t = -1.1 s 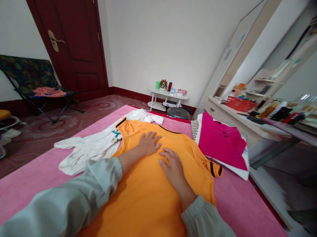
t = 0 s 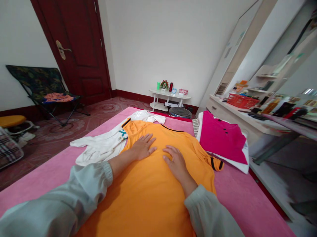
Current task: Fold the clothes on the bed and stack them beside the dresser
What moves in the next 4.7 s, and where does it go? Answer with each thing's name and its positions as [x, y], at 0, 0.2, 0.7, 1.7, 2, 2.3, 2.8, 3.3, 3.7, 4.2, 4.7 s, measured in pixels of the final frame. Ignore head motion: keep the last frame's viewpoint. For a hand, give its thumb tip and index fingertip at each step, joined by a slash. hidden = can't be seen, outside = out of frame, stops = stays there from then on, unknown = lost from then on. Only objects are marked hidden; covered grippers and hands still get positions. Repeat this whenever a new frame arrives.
orange T-shirt: [154, 174] [154, 174] [154, 174] [156, 183] [155, 186] [157, 171] [159, 169] [163, 173] [155, 175] [153, 178] [154, 179]
left hand: [157, 147]/[156, 138] [154, 151]/[153, 141] [142, 159]/[143, 147] [94, 183]/[87, 186] [87, 197]/[83, 196] [95, 180]/[90, 185] [130, 125]/[123, 128] [145, 122]/[144, 119] [141, 156]/[145, 145] [92, 200]/[85, 200] [90, 205]/[80, 208]
right hand: [166, 156]/[163, 151] [166, 156]/[163, 151] [184, 187]/[181, 169] unknown

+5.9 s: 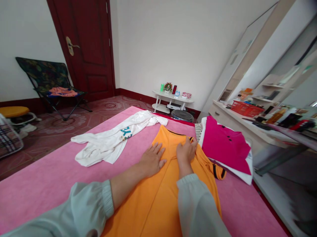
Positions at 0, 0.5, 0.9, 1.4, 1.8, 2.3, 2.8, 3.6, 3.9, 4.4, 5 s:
orange T-shirt: [166, 181] [166, 178] [168, 177] [169, 179] [174, 183] [171, 185] [170, 185] [169, 186] [168, 190] [171, 194] [170, 194]
right hand: [182, 144]/[187, 136] [171, 131]/[171, 129] [171, 132]/[172, 132] [164, 132]/[161, 131] [184, 141]/[189, 145] [177, 143]/[181, 140] [180, 139]/[181, 138] [184, 150]/[184, 145] [173, 151]/[176, 143] [212, 175]/[209, 168] [214, 159]/[216, 153]

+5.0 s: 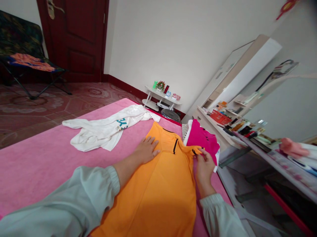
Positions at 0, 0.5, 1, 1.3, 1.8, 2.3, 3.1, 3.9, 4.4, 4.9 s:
orange T-shirt: [161, 176] [152, 187] [153, 186] [154, 187] [151, 182] [153, 165] stops
left hand: [159, 149]/[159, 141] [158, 147]/[160, 137] [160, 150]/[162, 145] [161, 148]/[162, 146] [164, 132]/[164, 132] [156, 135]/[158, 133] [155, 133]/[158, 132] [153, 135]/[159, 131] [154, 135]/[156, 132] [158, 137]/[157, 133]
right hand: [197, 152]/[198, 147] [183, 207]/[174, 201] unknown

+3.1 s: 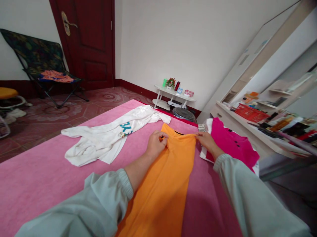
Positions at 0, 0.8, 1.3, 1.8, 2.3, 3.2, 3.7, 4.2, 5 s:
orange T-shirt: [167, 178] [167, 177] [167, 179] [167, 179] [163, 183] [156, 196] [158, 192] [158, 199] [159, 197]
left hand: [165, 139]/[168, 138] [162, 141]/[169, 137] [164, 141]/[166, 138] [168, 144]/[167, 138] [168, 144]/[166, 137] [147, 189]/[158, 178] [149, 205]/[159, 199] [152, 213]/[152, 216] outside
right hand: [197, 137]/[193, 137] [181, 131]/[180, 129] [181, 141]/[178, 141] [172, 141]/[170, 135] [190, 154]/[184, 149] outside outside outside outside

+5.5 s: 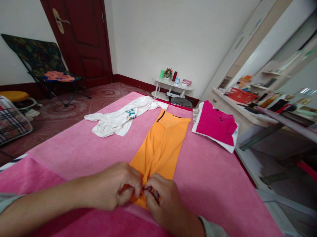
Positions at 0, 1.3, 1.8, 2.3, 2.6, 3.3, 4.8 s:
orange T-shirt: [159, 151] [159, 155] [159, 150] [166, 144] [168, 142] [169, 144] [167, 134]
left hand: [128, 191]/[138, 202] [140, 152]/[148, 156] [136, 177]/[140, 182] [166, 128]/[162, 129] [162, 125]/[163, 119] [171, 134]/[173, 129] [153, 144]/[150, 144]
right hand: [149, 194]/[146, 196] [178, 191]/[161, 185] [168, 193]/[162, 191] [183, 135]/[180, 136] [180, 131]/[181, 126] [170, 129]/[172, 122] [152, 123]/[158, 123]

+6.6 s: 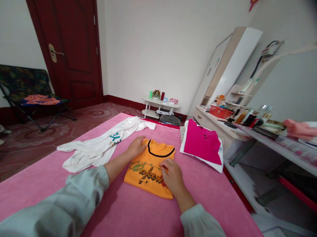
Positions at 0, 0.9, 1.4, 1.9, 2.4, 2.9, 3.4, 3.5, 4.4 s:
orange T-shirt: [152, 167] [154, 166] [157, 166] [156, 166] [157, 162] [160, 162] [171, 160] [196, 148] [202, 133]
left hand: [145, 146]/[146, 138] [138, 169]/[138, 155] [143, 168]/[150, 162] [144, 168]/[146, 161] [153, 175]/[158, 176] [157, 178]/[164, 175] [140, 153]/[141, 148] [142, 157]/[142, 150] [143, 159]/[141, 150]
right hand: [165, 168]/[160, 167] [167, 165]/[173, 161] [168, 171]/[168, 161] [166, 169]/[166, 161] [160, 163]/[158, 161] [160, 167]/[159, 161] [176, 157]/[175, 148] [201, 148]/[205, 139] [206, 132]/[206, 134]

